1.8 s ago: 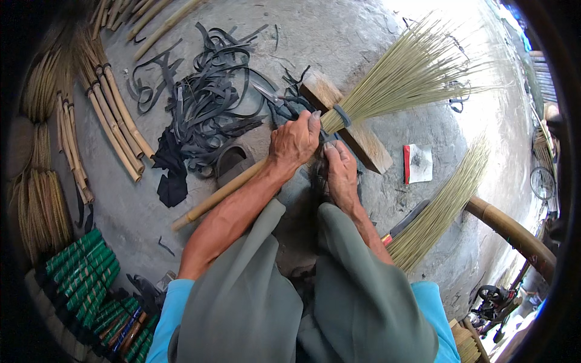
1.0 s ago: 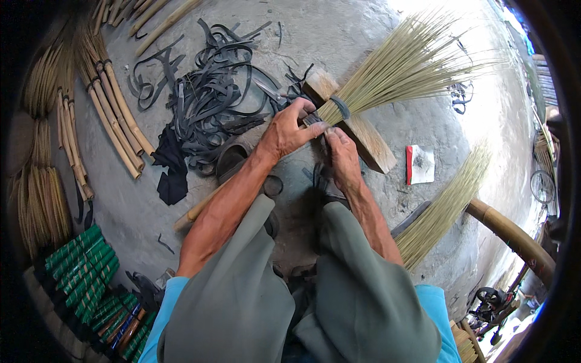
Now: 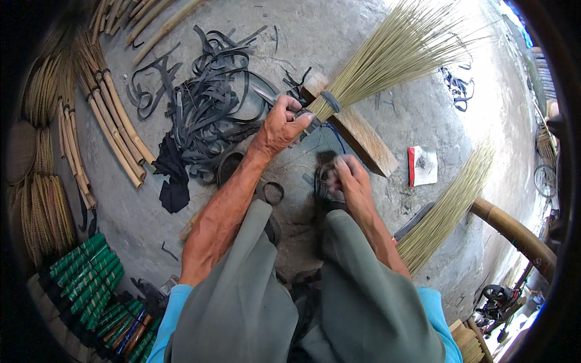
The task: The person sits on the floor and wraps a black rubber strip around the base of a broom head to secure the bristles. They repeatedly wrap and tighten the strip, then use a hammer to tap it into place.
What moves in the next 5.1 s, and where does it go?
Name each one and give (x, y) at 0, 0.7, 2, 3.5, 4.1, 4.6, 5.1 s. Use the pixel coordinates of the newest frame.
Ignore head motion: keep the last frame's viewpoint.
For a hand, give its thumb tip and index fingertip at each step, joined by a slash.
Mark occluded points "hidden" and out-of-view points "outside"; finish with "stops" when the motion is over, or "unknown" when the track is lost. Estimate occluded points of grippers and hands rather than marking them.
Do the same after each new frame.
straw broom with bamboo handle: (320, 109) (333, 133) (337, 137) (341, 131) (342, 129) stops
narrow gray-black rubber strip: (310, 119) (318, 139) (321, 144) stops
left hand: (311, 117)/(298, 108) (324, 142)/(312, 128) (328, 150)/(318, 129) (330, 145)/(323, 125) (331, 145)/(326, 126) (330, 146)/(332, 132) (331, 147)/(332, 133)
right hand: (336, 160)/(332, 166) (423, 174)/(425, 173) (418, 167)/(422, 166) (354, 143)/(355, 148) (344, 141)/(349, 145) (340, 142)/(349, 143) (336, 141)/(345, 141)

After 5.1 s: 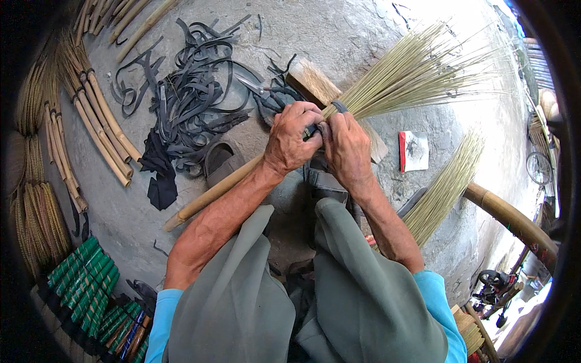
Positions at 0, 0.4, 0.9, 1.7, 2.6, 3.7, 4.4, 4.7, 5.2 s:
hammer with black wrapped handle: (355, 211) (355, 211) (352, 188) (368, 194) (365, 166) (359, 176) (368, 211) stops
left hand: (318, 133)/(319, 119) (321, 135)/(322, 122) (323, 136)/(324, 127) (322, 133)/(322, 124) (323, 132)/(322, 124) (323, 144)/(315, 113) (321, 138)/(314, 111) stops
right hand: (324, 127)/(333, 127) (326, 128)/(335, 130) (364, 181)/(373, 169) (360, 216)/(365, 213) (360, 186)/(366, 180) (358, 201)/(366, 198) (409, 170)/(412, 168) (407, 149)/(410, 143) (408, 144)/(411, 143)

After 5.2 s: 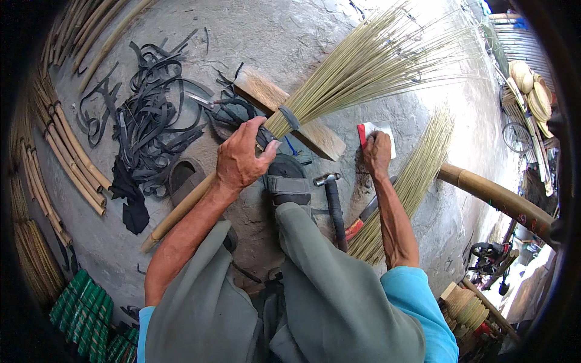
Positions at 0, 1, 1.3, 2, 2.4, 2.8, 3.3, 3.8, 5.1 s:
hammer with black wrapped handle: (335, 208) (335, 208) (335, 208) (335, 208) (335, 208) (333, 198) (334, 190) (307, 170) (312, 168)
left hand: (272, 144)/(262, 118) (272, 144)/(263, 113) (273, 144)/(263, 113) (269, 144)/(268, 132) (268, 143)/(268, 132) (270, 141)/(267, 133) (269, 141)/(267, 132) (269, 142)/(267, 132) (277, 146)/(264, 117)
right hand: (371, 135)/(375, 134) (287, 147)/(289, 137) (283, 145)/(288, 131) (277, 142)/(274, 127) (272, 141)/(275, 128) (332, 212)/(343, 201) (329, 213)/(336, 206) (305, 187)/(309, 172) (308, 189)/(312, 172)

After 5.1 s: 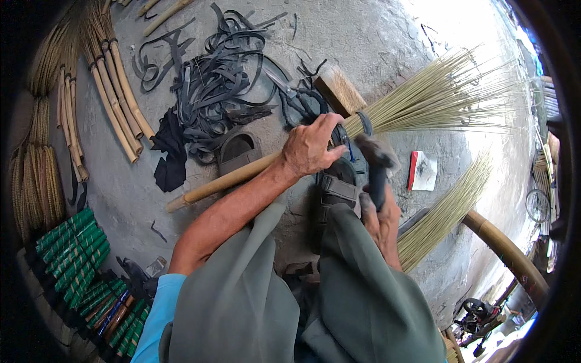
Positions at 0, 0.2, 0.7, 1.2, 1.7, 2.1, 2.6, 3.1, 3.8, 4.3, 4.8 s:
hammer with black wrapped handle: (377, 178) (363, 171) (373, 205) hidden hidden hidden hidden hidden (374, 208) stops
scissors with black wrapped handles: (291, 93) (291, 93) (291, 93) (291, 93) (291, 93) (291, 93) (291, 93) (291, 93) (301, 94) (296, 99) (243, 116)
wide black strip: hidden hidden hidden (168, 173) (172, 156) (129, 154) (37, 226) (213, 116) (140, 185) (148, 181) (94, 107)
left hand: (343, 148)/(340, 117) (342, 147)/(338, 114) (323, 148)/(317, 120) (186, 144)/(175, 148) (164, 143)/(167, 145) (100, 137)/(103, 142) unknown
right hand: (364, 196)/(370, 182) (356, 186)/(363, 177) (369, 220)/(373, 218) (381, 217)/(385, 215) (387, 210)/(391, 207) (391, 204)/(395, 202) (372, 316)/outside (326, 35)/(311, 42) (313, 111)/(319, 105) (302, 105)/(311, 104) (251, 145)/(249, 145)

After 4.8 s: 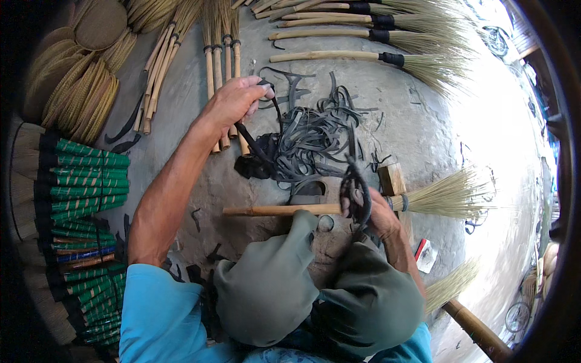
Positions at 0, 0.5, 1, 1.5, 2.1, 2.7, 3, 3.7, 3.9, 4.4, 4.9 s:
scissors with black wrapped handles: (354, 172) (335, 167) (337, 174) (349, 185) (348, 161) (345, 152) stops
wide black strip: (259, 98) (314, 132) (317, 150) (328, 159) (314, 188) (334, 179) (316, 187) (337, 164) (348, 149) (305, 191) (305, 191)
left hand: (266, 88)/(269, 98) (320, 136)/(315, 146) (323, 158)/(332, 142) (325, 160)/(329, 157) (305, 190)/(311, 185) (337, 177)/(349, 173) (319, 176)/(325, 168) (346, 172)/(354, 174) (355, 162)/(362, 162) (279, 210)/(284, 206) (368, 68)/(384, 67)
right hand: (354, 190)/(343, 191) (349, 174)/(323, 191) (349, 183)/(324, 196) (361, 192)/(330, 191) (347, 169)/(351, 172) (336, 195)/(327, 186) (362, 233)/(359, 237) (481, 221)/(495, 208) (410, 219)/(415, 206) (365, 233)/(366, 225) (368, 182)/(332, 193)

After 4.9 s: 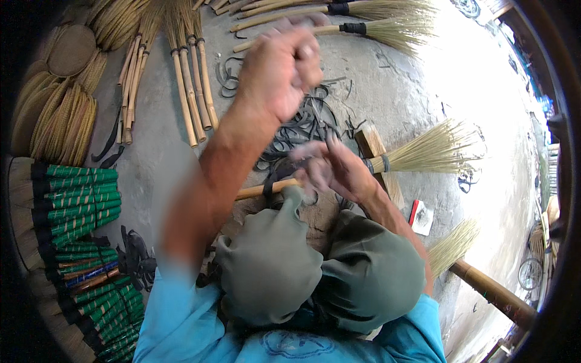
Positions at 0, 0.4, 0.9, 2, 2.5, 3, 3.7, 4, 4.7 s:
wide black strip: (281, 172) (281, 172) (293, 160) (347, 101) (351, 135) (366, 186) (351, 195) (362, 186) (362, 194)
left hand: (303, 28)/(319, 24) (267, 142)/(262, 142) (293, 169)/(284, 162) (341, 68)/(333, 68) (301, 66)/(299, 54) (368, 201)/(358, 213) (341, 238)/(326, 237) (351, 195)/(354, 195) (359, 200)/(360, 208)
right hand: (329, 138)/(296, 157) (373, 220)/(373, 216) (365, 226)/(361, 226) (377, 146)/(354, 152) (419, 189)/(409, 191) (372, 285)/(366, 282) (352, 179)/(342, 183) (362, 192)/(355, 199) (371, 195)/(364, 193)

